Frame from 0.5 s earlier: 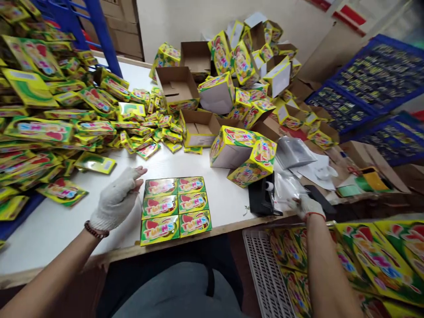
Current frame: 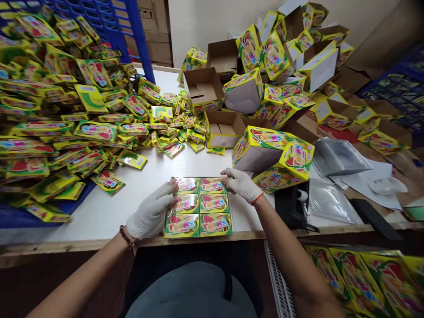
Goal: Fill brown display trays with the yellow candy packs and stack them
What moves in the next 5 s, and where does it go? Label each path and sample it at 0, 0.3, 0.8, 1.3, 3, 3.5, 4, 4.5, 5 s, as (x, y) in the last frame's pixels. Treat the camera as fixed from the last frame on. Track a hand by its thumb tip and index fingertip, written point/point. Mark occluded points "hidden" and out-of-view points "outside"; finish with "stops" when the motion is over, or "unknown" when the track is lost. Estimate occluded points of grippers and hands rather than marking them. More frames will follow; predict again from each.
display tray full of candy packs: (198, 208) (198, 208) (198, 208) (198, 208) (198, 208) (198, 208) (198, 208) (198, 208) (205, 178)
clear plastic sheet: (199, 205) (197, 206) (198, 206) (198, 207) (198, 196) (199, 199) (199, 201) (198, 202) (203, 177)
left hand: (169, 203)/(178, 199) (169, 179)/(173, 171) (176, 173)/(172, 179) (175, 179)/(174, 184) (229, 208)/(231, 189) (228, 212)/(231, 190) (227, 204)/(231, 192) (220, 207)/(228, 193) (201, 214)/(212, 209)
right hand: (222, 179)/(222, 176) (219, 174)/(221, 180) (218, 177)/(219, 185) (219, 177)/(221, 185) unknown

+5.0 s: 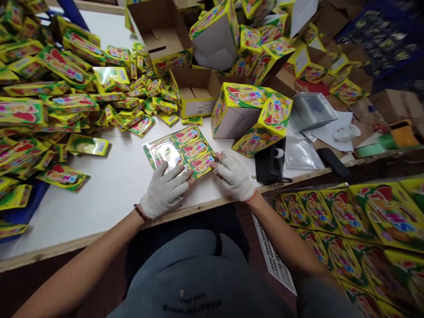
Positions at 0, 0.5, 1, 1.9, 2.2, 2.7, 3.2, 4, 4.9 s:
display tray full of candy packs: (181, 155) (182, 149) (182, 148) (180, 156) (180, 156) (185, 155) (179, 160) (181, 157) (170, 162)
left hand: (184, 192)/(194, 184) (183, 182)/(193, 179) (184, 182)/(194, 179) (185, 188)/(193, 180) (195, 187)/(194, 181) (175, 159)/(177, 151) (177, 197)/(184, 188) (171, 180)/(162, 181) (170, 187)/(166, 192)
right hand: (224, 174)/(215, 165) (288, 166)/(282, 171) (282, 185)/(280, 193) (198, 181)/(201, 191) (197, 181)/(202, 191) (207, 155)/(212, 163) (198, 175)/(195, 159) (200, 184)/(188, 181) (188, 189)/(173, 188)

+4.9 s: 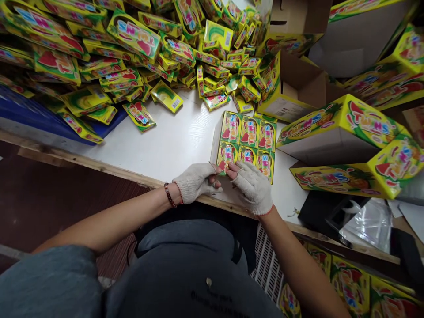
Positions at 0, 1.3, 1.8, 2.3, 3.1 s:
display tray full of candy packs: (246, 148) (246, 141) (252, 130) (255, 129) (252, 136)
clear plastic sheet: (244, 147) (245, 139) (253, 128) (256, 126) (253, 135)
left hand: (223, 169)/(217, 172) (237, 173)/(230, 172) (237, 160)/(233, 164) (240, 160)/(235, 164) (233, 166)/(237, 169)
right hand: (233, 180)/(223, 171) (233, 186)/(224, 182) unknown

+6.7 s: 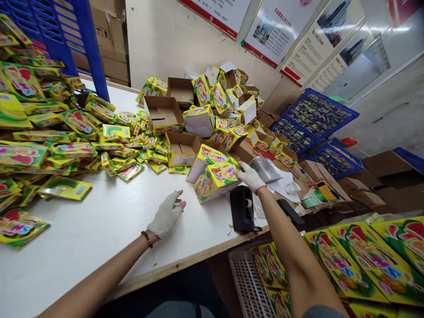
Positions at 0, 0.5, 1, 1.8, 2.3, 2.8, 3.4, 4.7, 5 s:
yellow display tray with brown interior: (216, 181) (222, 221) (166, 224) (155, 234) (155, 234) (157, 237) (149, 241) stops
yellow display tray with brown interior: (207, 163) (205, 187) (230, 158) stops
yellow candy pack: hidden hidden hidden hidden (177, 169) (185, 186) (167, 218) (149, 265) (149, 265)
yellow candy pack: hidden hidden hidden hidden hidden (160, 194) hidden (167, 199) (164, 219)
left hand: (183, 201)/(180, 190) (218, 201)/(212, 210) (188, 255)/(188, 253) (160, 141)/(157, 140) (130, 181)/(138, 176) (133, 210)/(132, 198) (166, 214)/(168, 200) (160, 198)/(166, 194) (156, 226)/(160, 224)
right hand: (233, 170)/(235, 163) (219, 184)/(216, 179) (217, 168)/(216, 159) (158, 155)/(159, 145) (161, 182)/(156, 173) (191, 192)/(187, 185) (169, 215)/(165, 207) (159, 239)/(158, 239) (167, 215)/(167, 212)

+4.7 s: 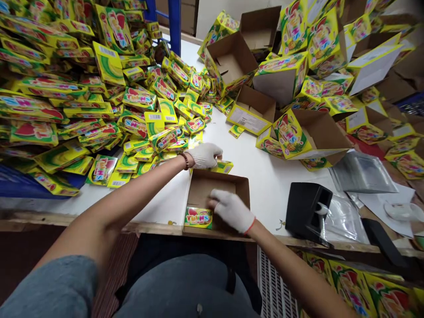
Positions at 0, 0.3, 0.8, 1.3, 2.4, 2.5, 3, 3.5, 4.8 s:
yellow candy pack: (223, 167) (224, 189) (201, 199) stops
yellow candy pack: hidden hidden (200, 145) (216, 175) (204, 184) (203, 184) (199, 185) (204, 184) (204, 184)
yellow candy pack: hidden hidden hidden (200, 144) (200, 144) (200, 144) (200, 144) (214, 133) (225, 222)
yellow candy pack: (154, 182) (154, 182) (154, 182) (154, 182) (154, 182) (154, 182) (154, 182) hidden (169, 188)
left hand: (214, 164)/(220, 161) (214, 192)/(216, 190) (204, 161)/(200, 153) (198, 194)/(205, 193) (201, 173)/(204, 172) (201, 173)/(204, 172) (201, 164)/(199, 171) (214, 147)/(212, 135) (169, 195)/(167, 178)
right hand: (209, 201)/(208, 200) (223, 184)/(220, 180) (209, 202)/(206, 200) (228, 173)/(221, 176) (216, 185)/(210, 180) (213, 186)/(209, 182) (209, 192)/(204, 186) (223, 178)/(218, 170) (218, 202)/(212, 198)

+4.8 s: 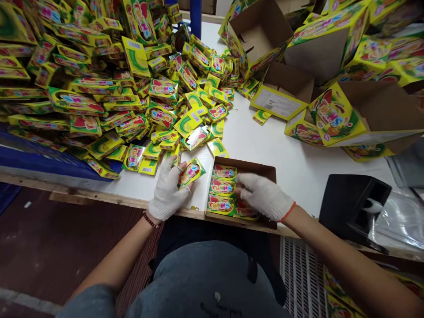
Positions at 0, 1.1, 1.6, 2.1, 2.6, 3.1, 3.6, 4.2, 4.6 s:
yellow candy pack: (191, 173) (249, 190) (249, 190) (249, 190) (249, 190) hidden hidden hidden hidden
yellow candy pack: hidden (221, 148) (256, 173) (248, 173) (248, 173) (248, 173) hidden hidden hidden
yellow candy pack: (218, 148) (218, 148) (218, 148) (218, 148) (223, 144) (235, 195) (221, 205) stops
yellow candy pack: hidden hidden hidden hidden hidden (202, 137) (210, 142) (228, 182) (222, 186)
yellow candy pack: hidden hidden hidden hidden hidden hidden hidden (175, 159) (206, 163)
left hand: (191, 180)/(189, 163) (212, 161)/(208, 137) (234, 195)/(231, 190) (233, 197)/(231, 193) (216, 144)/(222, 139) (210, 141)/(204, 129) (211, 147)/(210, 145) (174, 165)/(169, 163) (201, 166)/(197, 163)
right hand: (239, 189)/(233, 185) (239, 178)/(235, 177) (260, 172)/(250, 166) (249, 176)/(245, 172) (247, 178)/(239, 173) (239, 190)/(235, 192) (231, 180)/(227, 173) (235, 179)/(235, 179) (235, 175)/(231, 173)

